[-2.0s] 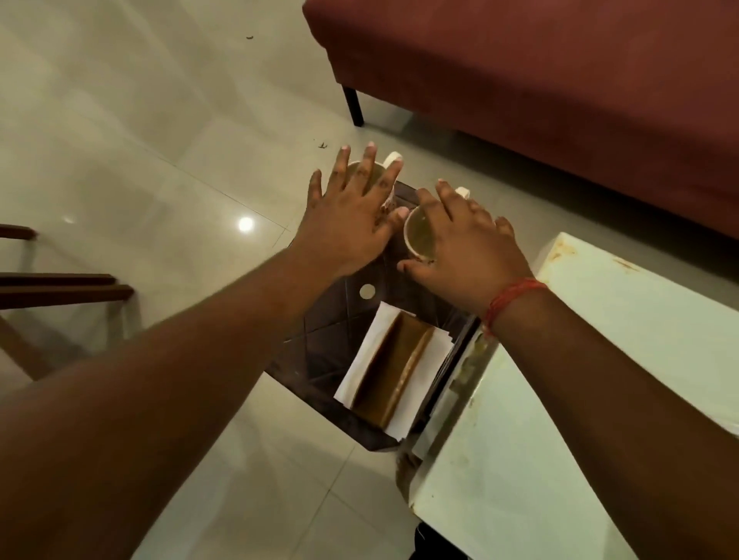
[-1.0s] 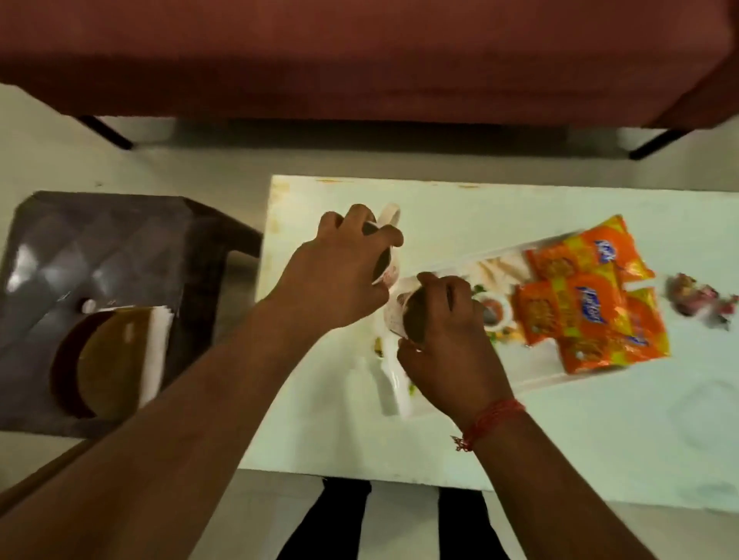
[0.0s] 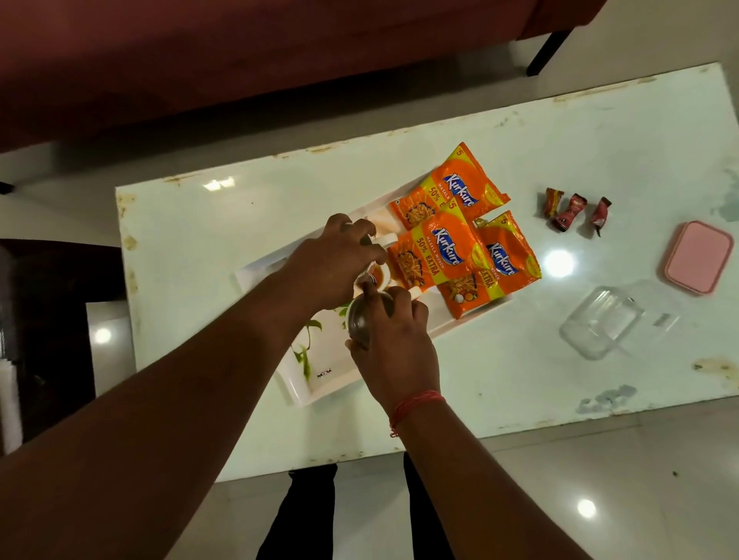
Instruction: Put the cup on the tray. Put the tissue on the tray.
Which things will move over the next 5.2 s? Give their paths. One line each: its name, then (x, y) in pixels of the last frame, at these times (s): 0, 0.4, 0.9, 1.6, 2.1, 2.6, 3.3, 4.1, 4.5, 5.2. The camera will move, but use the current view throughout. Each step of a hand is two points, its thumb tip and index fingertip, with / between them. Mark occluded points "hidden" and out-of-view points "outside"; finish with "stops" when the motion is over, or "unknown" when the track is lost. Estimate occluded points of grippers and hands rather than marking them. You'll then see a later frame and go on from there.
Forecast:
white floral mug: (371, 318) (373, 314) (377, 314) (395, 308) stops
brown wooden napkin holder: outside outside outside outside outside outside (291, 324) (306, 317) stops
white paper tissues: (6, 412) (6, 412) (6, 412) (6, 412) (6, 412) (6, 412) (6, 412) (6, 412) outside (43, 428)
left hand: (339, 283)/(379, 254) (344, 281)/(379, 249) (356, 280)/(386, 242) (131, 335)/(124, 290) outside outside (237, 332)/(264, 317) (128, 362)/(146, 341) outside (4, 461)/outside
right hand: (349, 345)/(370, 283) (348, 338)/(375, 282) (346, 342)/(373, 281) (144, 366)/(170, 290) outside outside (267, 366)/(258, 336) (173, 384)/(183, 328) outside/(24, 401) (11, 441)/(19, 421)

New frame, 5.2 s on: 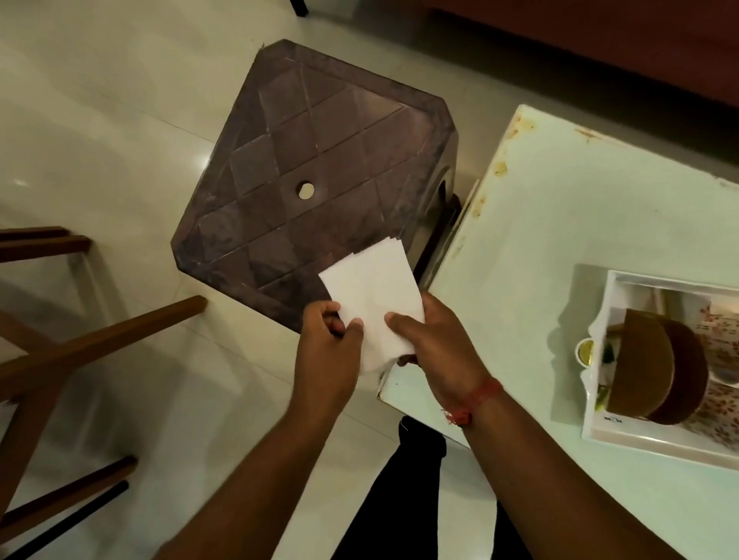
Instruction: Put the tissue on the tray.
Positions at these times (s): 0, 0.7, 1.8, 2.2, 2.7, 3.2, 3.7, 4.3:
white paper tissues: (374, 300) (628, 472) (673, 487) (652, 451) (689, 435) (683, 391) (656, 388) (654, 391)
left hand: (359, 317)/(339, 307) (634, 469)/(613, 446) (676, 471)/(675, 479) (708, 464)/(680, 430) outside/(696, 362) (706, 357)/outside (700, 335)/(711, 317) (706, 327)/(710, 303)
right hand: (391, 310)/(390, 292) (689, 505)/(690, 462) outside/(696, 543) outside outside/(725, 483) (719, 443)/(679, 429) (675, 418)/(662, 411) (677, 419)/(647, 416)

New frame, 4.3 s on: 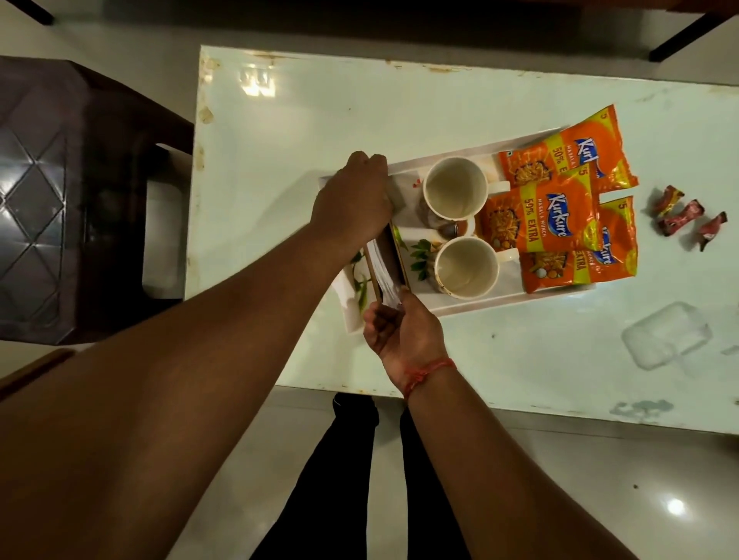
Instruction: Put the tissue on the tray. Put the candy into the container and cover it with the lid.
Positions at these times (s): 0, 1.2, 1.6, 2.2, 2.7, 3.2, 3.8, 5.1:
white floral mug: (453, 192) (454, 191) (452, 190) (487, 175) (493, 173) stops
white floral mug: (464, 267) (460, 267) (459, 266) (472, 255) (477, 252) stops
brown wooden napkin holder: (388, 261) (404, 254) (400, 254) (416, 223) (422, 217) stops
white paper tissues: (382, 271) (383, 257) (384, 256) (402, 224) (408, 217) stops
white printed serving tray: (458, 231) (471, 235) (470, 233) (491, 225) (496, 223) (498, 221) (493, 227) (493, 227)
left hand: (376, 198)/(381, 176) (321, 227)/(318, 243) (308, 225)/(329, 239) (329, 170)/(340, 194) (340, 161)/(347, 186) (344, 163)/(362, 192) (394, 160)/(363, 154) (711, 234)/(716, 208)
right hand: (396, 287)/(379, 294) (674, 134)/(618, 186) (673, 132)/(600, 181) (705, 171)/(626, 200) (716, 177)/(638, 195) (710, 178)/(635, 193) (692, 194)/(679, 204) outside

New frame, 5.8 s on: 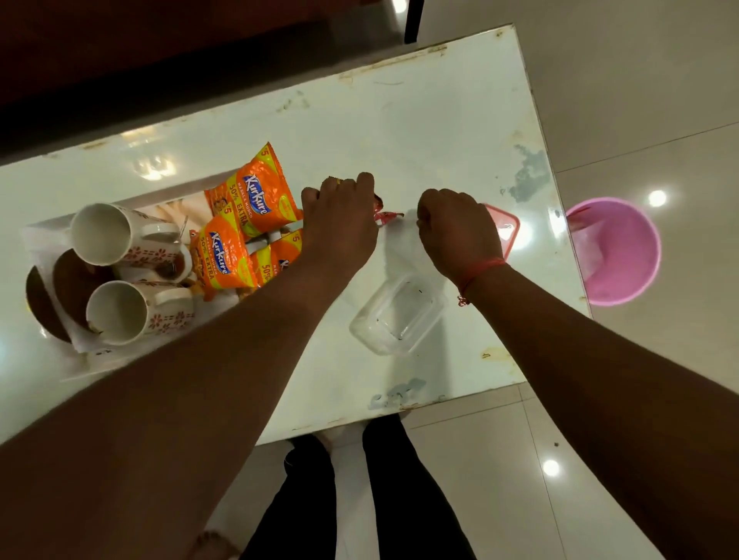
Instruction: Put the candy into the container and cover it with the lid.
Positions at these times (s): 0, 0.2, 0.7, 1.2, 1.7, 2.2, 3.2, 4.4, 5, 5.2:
red wrapped candy: (376, 206) (369, 235) (423, 308) (406, 318) (406, 318) (406, 318) (406, 318) hidden hidden hidden
red wrapped candy: (393, 216) (386, 220) (418, 233) (415, 287) (415, 287) (415, 287) (415, 287) hidden hidden hidden
gold-brown wrapped candy: (333, 190) (333, 190) (333, 190) (333, 190) (334, 215) (366, 233) (417, 308) hidden hidden hidden
pink plastic lid: (499, 231) (499, 231) (499, 231) (499, 231) (499, 231) (499, 231) (476, 232) (413, 313) stops
left hand: (364, 217)/(364, 189) (369, 245)/(357, 208) (413, 321)/(405, 289) (376, 299)/(359, 263) (359, 318)/(336, 273) (374, 317)/(354, 273) (390, 296)/(379, 249) (395, 292)/(395, 275) (383, 316)/(400, 265) (385, 314)/(401, 263)
right hand: (427, 220)/(426, 216) (395, 237)/(395, 206) (412, 241)/(418, 232) (393, 265)/(401, 238) (345, 214)/(340, 196) (365, 242)/(378, 216) (451, 237)/(492, 210) (444, 322)/(454, 306) (429, 315)/(447, 289) (428, 313)/(443, 288)

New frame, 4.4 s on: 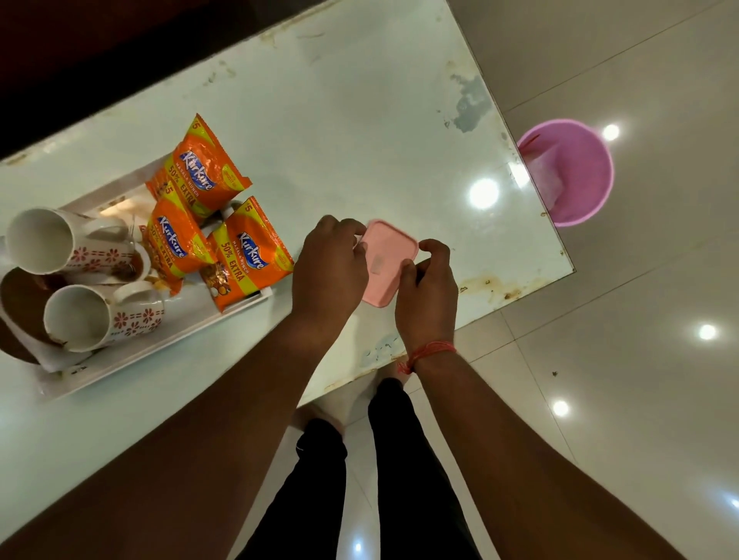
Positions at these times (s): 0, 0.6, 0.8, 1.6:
clear plastic container: (379, 275) (380, 271) (379, 268) (304, 183)
pink plastic lid: (383, 262) (382, 262) (381, 259) (300, 169)
left hand: (359, 241)/(356, 225) (356, 273)/(361, 217) (356, 270)/(361, 214) (304, 216)/(292, 188)
right hand: (414, 261)/(421, 244) (396, 255)/(411, 230) (394, 252)/(406, 228) (343, 180)/(324, 149)

